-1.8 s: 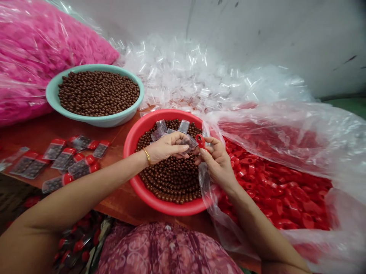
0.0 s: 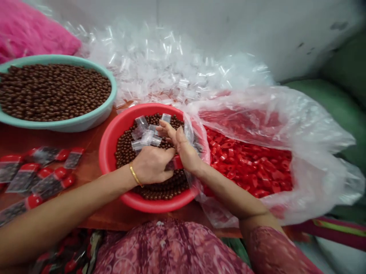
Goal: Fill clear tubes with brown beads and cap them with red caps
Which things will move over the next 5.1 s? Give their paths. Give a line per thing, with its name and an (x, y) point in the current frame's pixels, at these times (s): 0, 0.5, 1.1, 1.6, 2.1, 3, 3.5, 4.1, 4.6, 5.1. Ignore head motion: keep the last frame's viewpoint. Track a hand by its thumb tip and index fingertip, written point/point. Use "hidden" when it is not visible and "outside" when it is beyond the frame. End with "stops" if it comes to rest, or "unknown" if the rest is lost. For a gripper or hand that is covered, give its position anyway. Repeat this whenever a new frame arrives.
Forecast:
clear plastic tube: hidden (157, 147) (157, 147) (170, 150) (175, 151) (172, 147) (164, 136) (162, 141) (153, 143) (154, 152)
red cap: hidden hidden hidden (222, 150) (215, 144) (198, 127) (189, 127) (181, 128) (173, 135) (174, 145)
red cap: hidden hidden hidden hidden hidden hidden hidden (201, 133) (187, 149) (188, 159)
right hand: (179, 126)/(156, 121) (223, 143)/(220, 140) (226, 150)/(228, 147) (222, 154)/(223, 149) unknown

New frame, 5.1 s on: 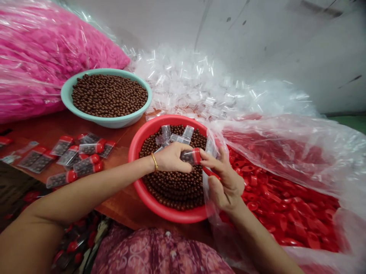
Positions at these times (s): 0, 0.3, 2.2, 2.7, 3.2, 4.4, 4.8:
clear plastic tube: (188, 157) (190, 170) hidden hidden hidden hidden hidden
red cap: (198, 156) (199, 171) hidden hidden hidden hidden hidden
clear plastic tube: hidden hidden hidden (192, 162) (186, 152) (188, 149) hidden
red cap: (210, 173) hidden hidden hidden (236, 170) hidden hidden
left hand: (191, 171)/(190, 165) (191, 181)/(187, 177) (163, 174)/(162, 177) (191, 170)/(193, 165) (189, 162)/(191, 152) (196, 159)/(195, 157) unknown
right hand: (207, 174)/(201, 158) (203, 146)/(188, 138) unknown

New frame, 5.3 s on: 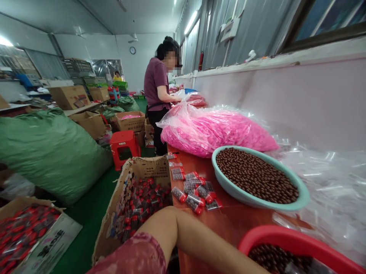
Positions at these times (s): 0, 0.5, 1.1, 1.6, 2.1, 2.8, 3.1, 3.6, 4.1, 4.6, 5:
clear plastic tube: hidden hidden outside outside (210, 184) hidden hidden hidden hidden hidden hidden
red cap: hidden outside outside outside (218, 185) hidden hidden hidden hidden hidden hidden

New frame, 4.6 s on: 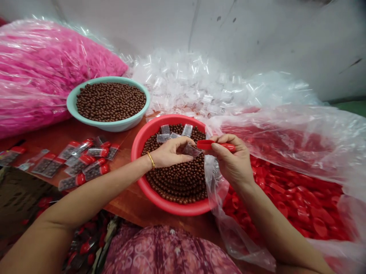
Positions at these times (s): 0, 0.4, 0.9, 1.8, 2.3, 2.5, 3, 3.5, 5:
clear plastic tube: (192, 150) (189, 149) (186, 149) (186, 153) (183, 145) (184, 147) (185, 149) (186, 154) (97, 157)
red cap: (205, 145) (199, 144) (200, 143) (203, 149) (200, 142) (198, 143) (190, 143) (191, 151) (108, 159)
left hand: (194, 160)/(197, 149) (191, 156)/(195, 150) (194, 161)/(190, 152) (193, 165)/(188, 156) (194, 157)/(187, 148) (194, 159)/(189, 151) (191, 159)/(190, 151) (187, 163)/(186, 159) (106, 162)/(109, 153)
right hand: (211, 145)/(218, 144) (201, 150)/(193, 144) (201, 148)/(196, 146) (194, 154)/(191, 150) (196, 148)/(194, 142) (199, 145)/(196, 147) (193, 152)/(186, 136) (195, 161)/(186, 146) (259, 171)/(264, 177)

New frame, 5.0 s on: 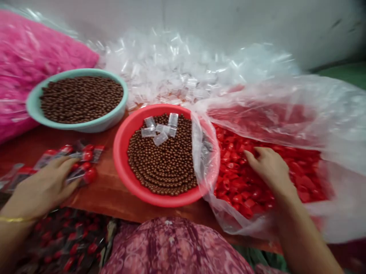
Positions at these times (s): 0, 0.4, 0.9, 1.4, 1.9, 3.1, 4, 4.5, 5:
clear plastic tube: (148, 132) (149, 134) (151, 156) (182, 142) (177, 138) (176, 154) (179, 160) (164, 163) (65, 191)
red cap: hidden hidden (268, 160) (271, 159) (257, 146) (180, 151) (185, 158) (173, 162) (80, 184)
left hand: (84, 169)/(87, 159) (145, 135)/(147, 131) (152, 157)/(148, 159) (183, 149)/(182, 145) (182, 150)/(180, 138) (181, 162)/(174, 158) (180, 168)/(178, 163) (167, 168)/(162, 168) (78, 183)/(72, 183)
right hand: (245, 151)/(251, 155) (255, 156)/(260, 151) (255, 157)/(262, 155) (257, 158)/(269, 159) (254, 144)/(245, 145) (184, 157)/(175, 139) (185, 125)/(163, 123) (205, 128)/(179, 120) (237, 153)/(241, 152)

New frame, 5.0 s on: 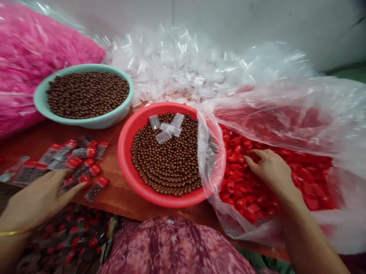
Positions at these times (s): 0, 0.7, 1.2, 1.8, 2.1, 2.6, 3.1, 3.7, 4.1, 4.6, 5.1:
clear plastic tube: (154, 122) (149, 125) (179, 141) (183, 140) (184, 141) (179, 144) (183, 156) (142, 150) hidden hidden hidden
red cap: hidden (255, 159) (252, 160) (243, 143) (197, 133) (185, 140) (190, 154) (152, 148) hidden hidden hidden
clear plastic tube: (164, 137) (164, 137) (164, 137) (164, 137) (164, 137) (164, 137) (164, 137) (164, 137) (164, 137) (155, 148) (164, 143)
left hand: (82, 179)/(76, 178) (158, 139)/(154, 143) (179, 147)/(179, 146) (190, 148)/(189, 143) (192, 150)/(187, 145) (183, 151)/(182, 146) (187, 165)/(184, 161) (155, 156)/(151, 149) unknown
right hand: (243, 155)/(248, 154) (248, 159)/(252, 156) (252, 157)/(248, 156) (247, 133)/(240, 136) (200, 130)/(188, 129) (184, 147)/(179, 131) (196, 114)/(170, 115) (224, 123)/(206, 123) (245, 140)/(237, 134) (245, 154)/(245, 156) (244, 156)/(243, 156)

